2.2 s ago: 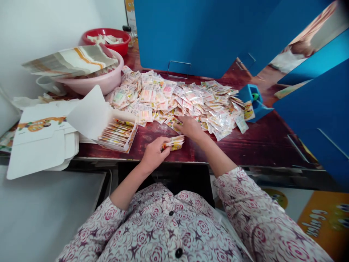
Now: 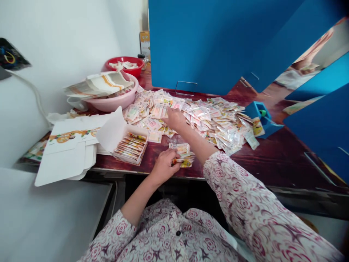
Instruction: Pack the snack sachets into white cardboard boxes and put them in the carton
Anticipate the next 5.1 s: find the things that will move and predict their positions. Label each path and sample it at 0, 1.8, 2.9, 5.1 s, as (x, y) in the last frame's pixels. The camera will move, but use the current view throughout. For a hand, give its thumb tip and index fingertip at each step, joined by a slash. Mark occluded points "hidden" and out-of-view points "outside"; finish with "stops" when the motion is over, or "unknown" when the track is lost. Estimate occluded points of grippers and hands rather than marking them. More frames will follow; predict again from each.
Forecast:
stack of snack sachets: (184, 158) (189, 168) (189, 168) (183, 154)
left hand: (178, 163)/(180, 159) (182, 171)/(186, 168) (181, 171)/(185, 162) unknown
right hand: (165, 117)/(166, 110) (187, 155)/(187, 155) (182, 141)/(182, 143) (189, 154)/(186, 159)

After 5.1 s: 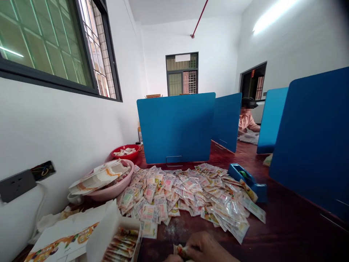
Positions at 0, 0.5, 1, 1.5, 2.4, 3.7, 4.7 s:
stack of snack sachets: (182, 253) outside outside outside outside outside outside
pale snack sachet: hidden hidden hidden (156, 222) (156, 222) (162, 244) (173, 253)
right hand: (188, 250)/(188, 260) (187, 255)/(184, 256) (190, 243)/(186, 247) (186, 239)/(184, 242) (171, 209)/(175, 209) (169, 236)/(163, 233) (180, 244)/(180, 252)

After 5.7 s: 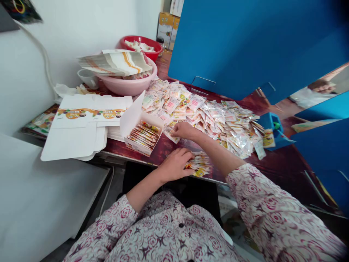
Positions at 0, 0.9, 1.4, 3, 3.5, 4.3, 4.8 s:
white cardboard snack box: (145, 136) (145, 136) (145, 136) (145, 136) (145, 136) (167, 140) (169, 143)
stack of snack sachets: (198, 164) (198, 162) (197, 162) (191, 156) (193, 153) (170, 133) (173, 139)
pale snack sachet: (172, 135) (188, 139) hidden hidden hidden hidden hidden
left hand: (193, 170)/(194, 160) (192, 169)/(195, 151) (191, 169)/(194, 145) (192, 167)/(193, 145) (136, 134)/(99, 111) (158, 132)/(159, 124) (159, 133)/(158, 123)
right hand: (173, 135)/(175, 135) (191, 139)/(187, 134) unknown

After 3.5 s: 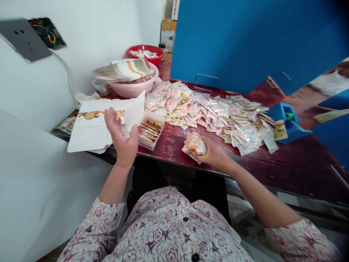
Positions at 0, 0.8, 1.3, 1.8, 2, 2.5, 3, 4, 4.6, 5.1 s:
white cardboard snack box: (148, 132) (168, 134) (170, 137) (171, 136) (171, 135) (172, 132) (189, 141) (189, 144) (190, 144) (187, 143)
stack of snack sachets: (194, 146) (171, 128) (172, 132) (171, 132) hidden hidden hidden hidden hidden hidden
left hand: (138, 127)/(108, 109) (158, 126)/(160, 120) (160, 127)/(159, 119) unknown
right hand: (193, 154)/(195, 137) (169, 137)/(174, 122) (167, 135)/(166, 130) (169, 139)/(165, 137) (169, 139)/(168, 144) (184, 113)/(179, 113) (204, 128)/(197, 127) (198, 129)/(197, 128) (185, 145)/(177, 139) (177, 145)/(175, 146)

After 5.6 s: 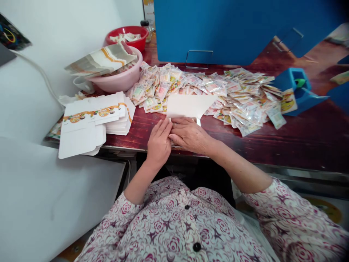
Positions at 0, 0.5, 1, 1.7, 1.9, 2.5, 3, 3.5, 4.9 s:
white cardboard snack box: (183, 132) (183, 132) (183, 133) (183, 133) (183, 133) (186, 131) (188, 135) (191, 134) (196, 134)
left hand: (168, 134)/(174, 122) (166, 134)/(169, 122) (162, 134)/(164, 125) (162, 133)/(168, 132) (161, 133)/(164, 131) (190, 151)/(184, 140) (178, 134)/(176, 137) (179, 128)/(177, 127) (181, 123)/(183, 120)
right hand: (169, 135)/(167, 136) (177, 128)/(167, 125) (166, 120)/(165, 123) (169, 119)/(169, 124) (168, 121)/(164, 122) (178, 131)/(182, 136) (182, 134)/(184, 141) (186, 134)/(182, 131) (204, 119)/(203, 122)

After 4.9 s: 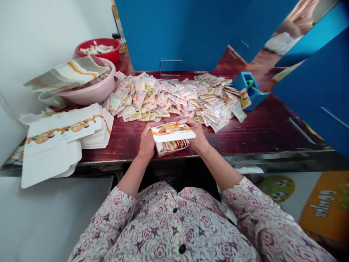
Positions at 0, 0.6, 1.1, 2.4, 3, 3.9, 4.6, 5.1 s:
white cardboard snack box: (172, 138) (174, 141) (175, 134) (173, 130) (175, 132) (174, 127) (177, 118) (178, 118)
left hand: (158, 128)/(160, 125) (166, 154)/(173, 139) (162, 145)/(176, 135) (167, 142)/(172, 132) (167, 142)/(168, 142) (173, 140)/(174, 141) (186, 127)/(188, 127) (184, 128)/(188, 126)
right hand: (177, 123)/(177, 125) (190, 147)/(178, 141) (190, 138)/(178, 135) (191, 133)/(186, 130) (192, 135)/(189, 136) (188, 133)/(184, 130) (251, 89)/(244, 87) unknown

